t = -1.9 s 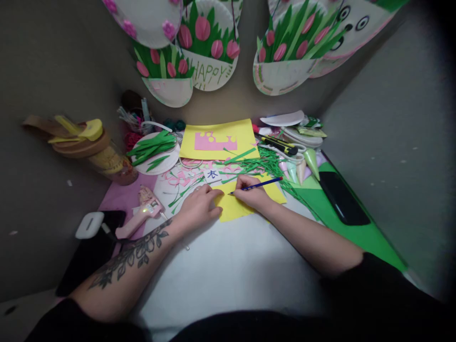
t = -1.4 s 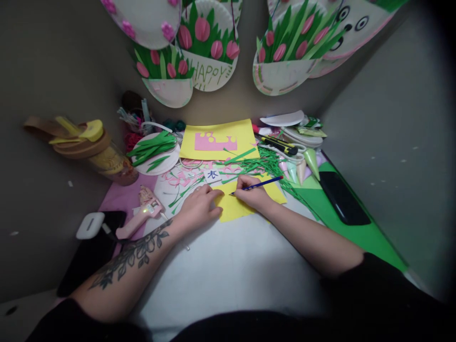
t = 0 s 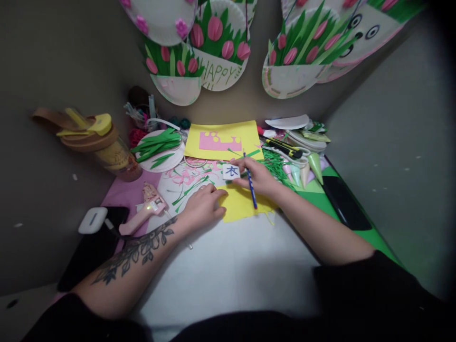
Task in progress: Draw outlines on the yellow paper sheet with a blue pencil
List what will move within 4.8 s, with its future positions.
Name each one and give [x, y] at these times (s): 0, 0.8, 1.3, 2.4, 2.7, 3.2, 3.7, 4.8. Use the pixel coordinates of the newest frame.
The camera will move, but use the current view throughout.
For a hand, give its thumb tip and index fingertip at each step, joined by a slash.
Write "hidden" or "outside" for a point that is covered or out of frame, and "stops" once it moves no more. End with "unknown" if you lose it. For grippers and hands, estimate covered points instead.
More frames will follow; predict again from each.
blue pencil: [250, 182] [254, 204] [251, 204] [250, 203] [269, 194] [263, 184] stops
small white card with blue character: [231, 172] [242, 190] [238, 189] [236, 186] [240, 177] stops
right hand: [236, 182]/[240, 175] [244, 197]/[249, 192] [243, 196]/[247, 192] [240, 194]/[241, 189] [251, 179]/[244, 180] [234, 188]/[244, 189] stops

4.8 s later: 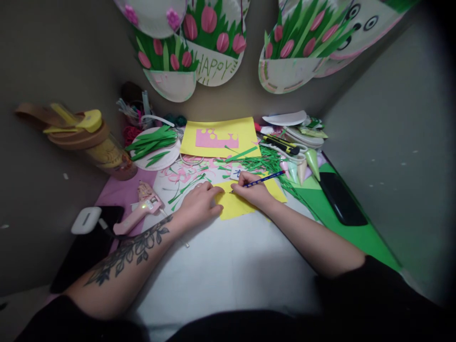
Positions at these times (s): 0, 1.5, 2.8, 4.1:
blue pencil: [259, 181] [258, 180] [276, 169] [289, 173]
left hand: [219, 206]/[223, 192] [220, 206]/[223, 192] [228, 203]/[224, 188] [217, 192]/[220, 177]
right hand: [233, 186]/[243, 188] [236, 187]/[245, 189] [257, 162]/[253, 172] [294, 158]/[263, 167]

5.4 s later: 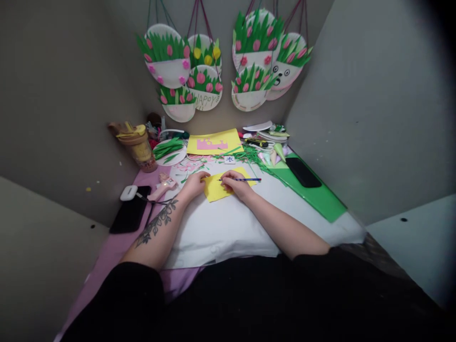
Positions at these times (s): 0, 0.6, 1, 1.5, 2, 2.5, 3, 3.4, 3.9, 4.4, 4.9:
blue pencil: [241, 180] [247, 189] [238, 195] [239, 192] stops
small yellow paper sheet: [226, 185] [226, 203] [222, 211] [225, 209] stops
left hand: [202, 182]/[210, 176] [204, 197]/[214, 192] [201, 206]/[207, 199] [208, 202]/[209, 198] stops
right hand: [223, 179]/[223, 179] [226, 185]/[225, 189] [215, 199]/[220, 200] [218, 196]/[228, 199] [223, 195]/[231, 200] [223, 195]/[230, 199] [221, 196]/[229, 200] [221, 197]/[228, 200] [222, 200]/[229, 202] [224, 201]/[232, 202] [226, 200]/[234, 201]

